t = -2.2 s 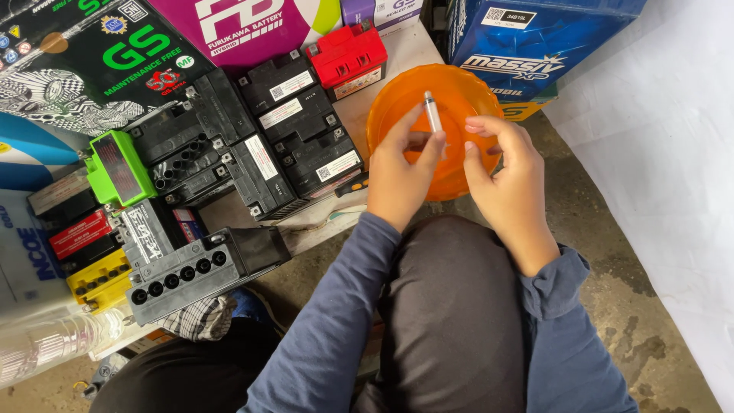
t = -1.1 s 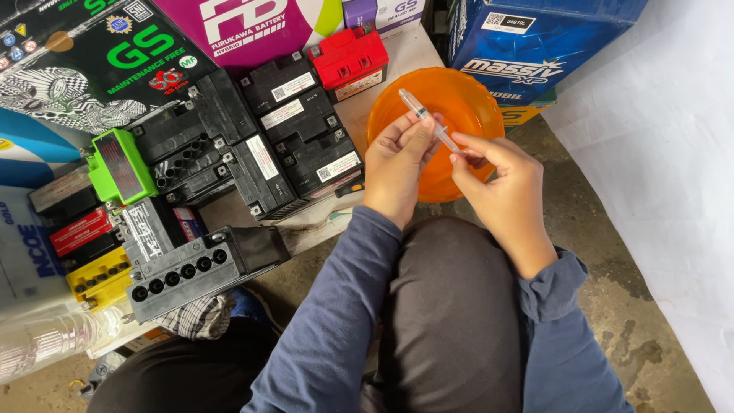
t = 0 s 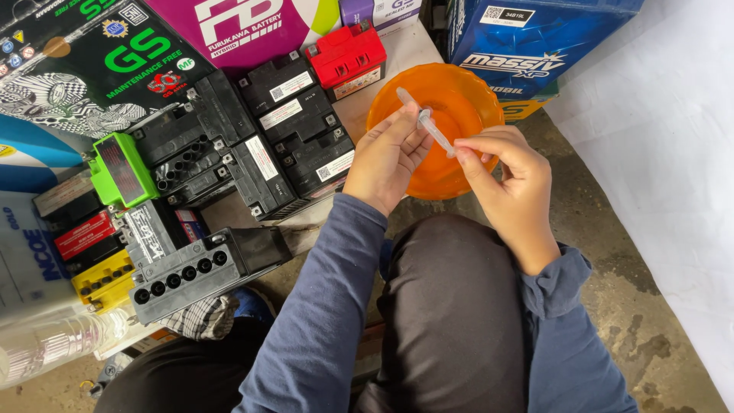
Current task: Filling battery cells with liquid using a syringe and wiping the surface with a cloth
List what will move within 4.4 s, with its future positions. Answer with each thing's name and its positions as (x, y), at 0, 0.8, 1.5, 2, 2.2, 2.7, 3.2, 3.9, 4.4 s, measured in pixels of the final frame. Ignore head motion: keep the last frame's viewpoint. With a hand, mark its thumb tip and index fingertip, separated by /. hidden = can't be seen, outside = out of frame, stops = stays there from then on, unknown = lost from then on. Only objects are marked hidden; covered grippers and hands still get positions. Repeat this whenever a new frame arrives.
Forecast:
clear plastic syringe: (423, 119) (420, 125) (432, 129) (438, 141) (436, 146) (430, 154) stops
left hand: (411, 105)/(415, 108) (415, 118)/(418, 121) (432, 127)/(435, 131) (422, 167)/(414, 134) (433, 166)/(427, 131) (432, 166)/(432, 144) (432, 162)/(433, 151) (428, 166)/(427, 152) (429, 164)/(426, 150)
right hand: (458, 148)/(456, 142) (452, 147)/(450, 144) (440, 154)/(449, 132) (449, 154)/(450, 139) (450, 160)/(451, 145) (442, 163)/(444, 150) (440, 167)/(443, 155) (440, 164)/(445, 156) (447, 162)/(450, 153)

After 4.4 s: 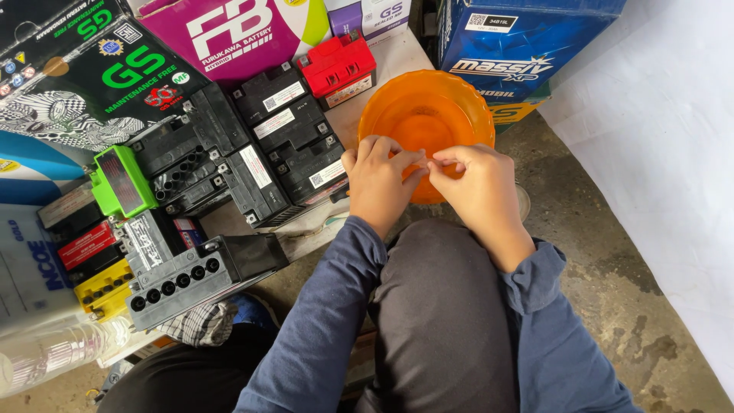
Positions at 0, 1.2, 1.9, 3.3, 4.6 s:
clear plastic syringe: (421, 161) (425, 161) (429, 155) (362, 217) (92, 296)
left hand: (422, 169)/(418, 155) (422, 167)/(418, 156) (424, 164)/(425, 144) (320, 297)/(274, 200) (193, 334)/(153, 274)
right hand: (438, 166)/(441, 157) (448, 166)/(466, 144) (454, 151)/(474, 136) (362, 237)/(352, 219) (92, 310)/(84, 294)

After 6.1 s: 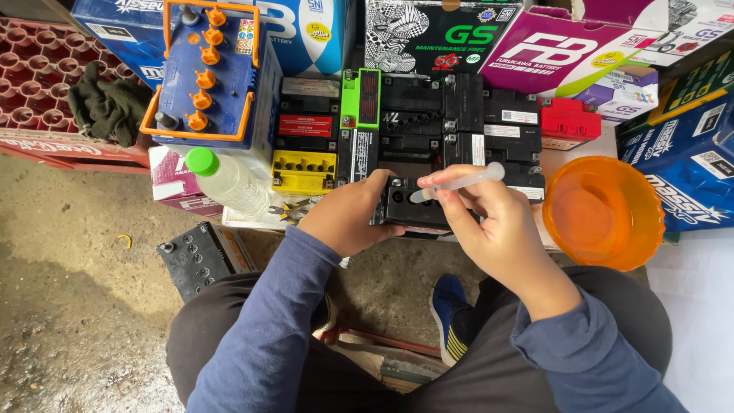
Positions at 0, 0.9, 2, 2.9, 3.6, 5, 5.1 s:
clear plastic syringe: (455, 185) (437, 175) (466, 178) (493, 184) (500, 184) (492, 184) (492, 184)
black battery with six open cell holes: (420, 206) (420, 206) (436, 202) (448, 202) stops
left hand: (393, 235)/(383, 187) (392, 233)/(383, 186) (394, 231)/(401, 172) (415, 237)/(420, 174) stops
right hand: (442, 199)/(433, 185) (427, 194)/(419, 187) (436, 237)/(441, 160) (445, 236)/(463, 170) (480, 197)/(578, 144) (475, 199)/(549, 147) (474, 198)/(547, 147)

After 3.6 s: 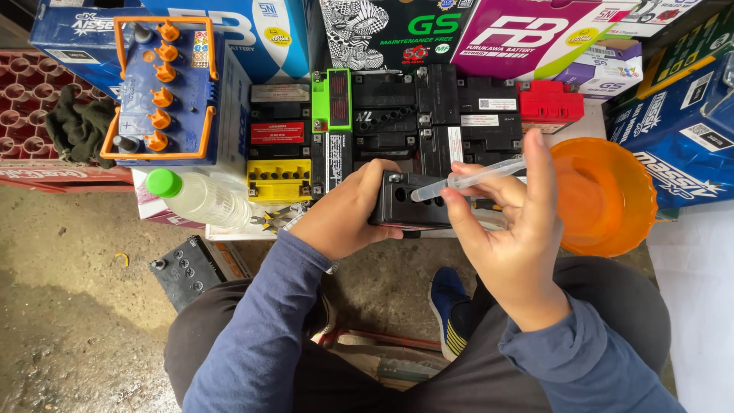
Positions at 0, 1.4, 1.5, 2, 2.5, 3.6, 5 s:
clear plastic syringe: (464, 181) (457, 181) (457, 181) (455, 181) (453, 182) stops
right hand: (449, 195)/(536, 135) (444, 197)/(508, 140) (443, 197)/(507, 140) (444, 197)/(501, 140) (444, 200)/(496, 145) (446, 198)/(492, 142) (445, 198)/(479, 145)

